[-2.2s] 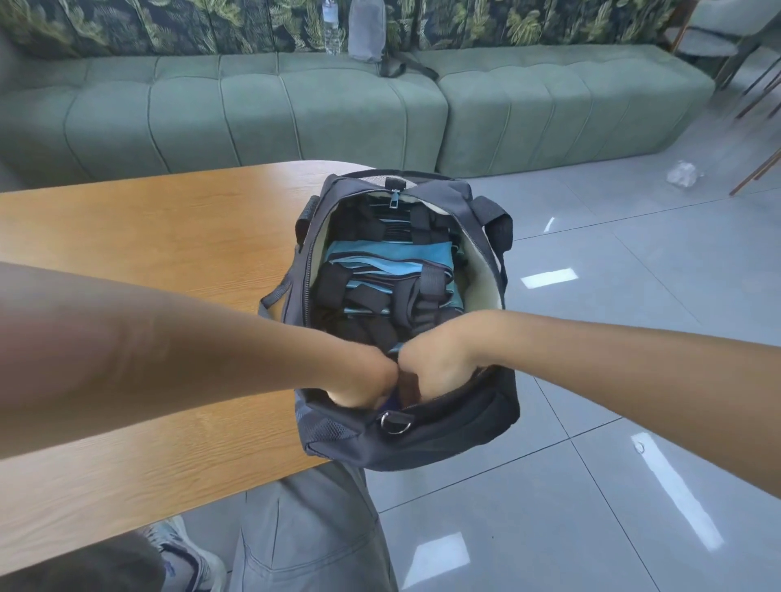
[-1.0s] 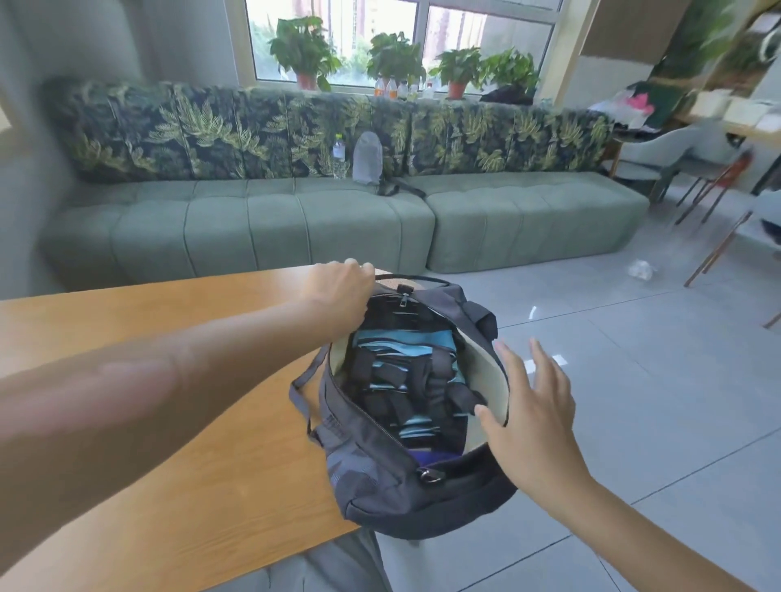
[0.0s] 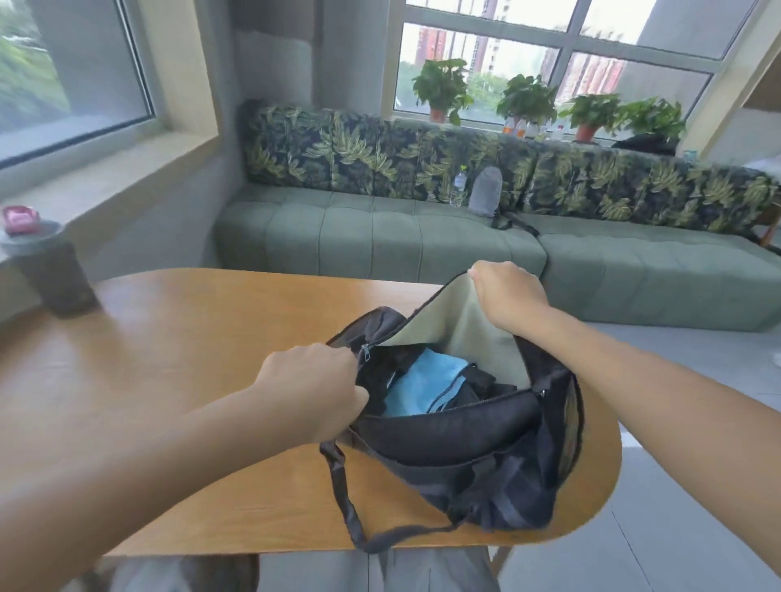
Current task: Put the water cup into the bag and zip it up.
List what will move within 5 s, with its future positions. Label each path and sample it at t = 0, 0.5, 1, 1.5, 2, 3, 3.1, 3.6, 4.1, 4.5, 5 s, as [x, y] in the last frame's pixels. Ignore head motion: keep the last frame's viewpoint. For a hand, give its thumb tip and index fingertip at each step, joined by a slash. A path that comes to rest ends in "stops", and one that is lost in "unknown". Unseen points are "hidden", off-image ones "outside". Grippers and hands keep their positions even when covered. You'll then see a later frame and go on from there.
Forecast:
black duffel bag: [461, 421] [378, 397] [369, 405] [364, 395] [363, 396] [256, 366] [256, 366] [256, 366] [256, 366] [256, 366] [388, 404]
gray shaker cup with pink cap: [49, 266] [49, 266] [49, 266] [49, 266] [49, 266] [49, 266] [44, 264] [51, 267] [141, 267] [325, 197] [547, 246]
left hand: [351, 377]/[330, 392] [337, 389]/[291, 424] [318, 348]/[283, 369] [273, 345]/[267, 374] [251, 337]/[251, 368] [54, 418]/[37, 396] [57, 417]/[39, 395] [56, 421]/[39, 398] [70, 418]/[43, 397] [236, 286]/[234, 295] [472, 328]/[453, 342]
right hand: [483, 272]/[484, 287] [384, 267]/[386, 274] [346, 356]/[345, 374] [292, 344]/[293, 359] [275, 332]/[295, 354] [21, 254]/[13, 193] [9, 253]/[7, 189] [8, 263]/[13, 220] [99, 261]/[106, 198] [302, 181]/[328, 100] [542, 228]/[593, 157]

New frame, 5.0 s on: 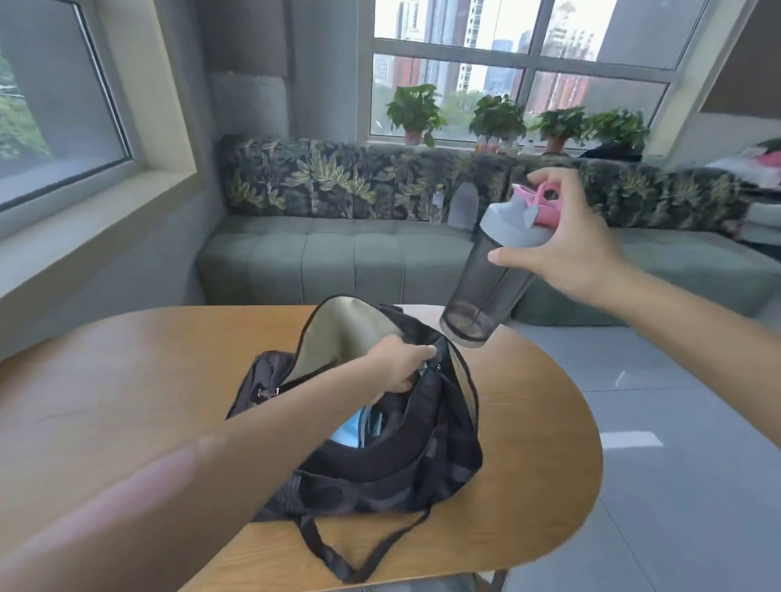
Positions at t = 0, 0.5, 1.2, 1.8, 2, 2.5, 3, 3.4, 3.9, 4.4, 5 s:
black duffel bag: [366, 433] [368, 435] [371, 426] [370, 428] [368, 423] [345, 434] [327, 435] [326, 430] [335, 421] [348, 424] [344, 426]
gray shaker cup with pink cap: [498, 269] [495, 332] [468, 360] [473, 368] [461, 373] stops
left hand: [438, 352]/[423, 366] [406, 362]/[406, 360] [429, 334]/[427, 339] [428, 340]/[426, 346] [414, 349]/[416, 352] [351, 334]/[353, 349] [252, 381]/[238, 399] [231, 382]/[226, 408] [193, 373]/[184, 395] [335, 354]/[329, 348] [365, 360]/[356, 363]
right hand: [489, 254]/[529, 184] [506, 315]/[545, 298] [468, 384]/[474, 302] [485, 400]/[479, 351] [505, 388]/[473, 363] [425, 315]/[410, 316] [263, 396]/[292, 400] [256, 382]/[286, 393] [365, 359]/[380, 364] [426, 353]/[449, 359] [433, 335]/[446, 350]

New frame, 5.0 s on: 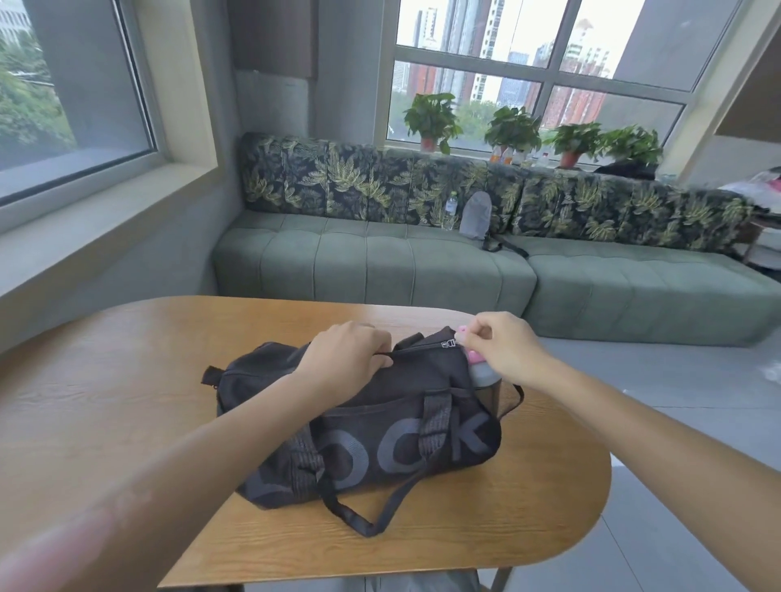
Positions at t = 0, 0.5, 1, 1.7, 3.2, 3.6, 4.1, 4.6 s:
left hand: [390, 354]/[382, 357] [419, 349]/[402, 350] [446, 352]/[438, 353] [433, 352]/[427, 354] [432, 354]/[429, 355] [434, 351]/[431, 355] [333, 335]/[322, 345] [300, 353]/[294, 368]
right hand: [456, 335]/[468, 350] [483, 330]/[472, 347] [489, 365]/[469, 364] [476, 361]/[470, 350] [457, 351]/[468, 352] [515, 364]/[507, 364] [419, 339]/[425, 350] [376, 348]/[382, 367]

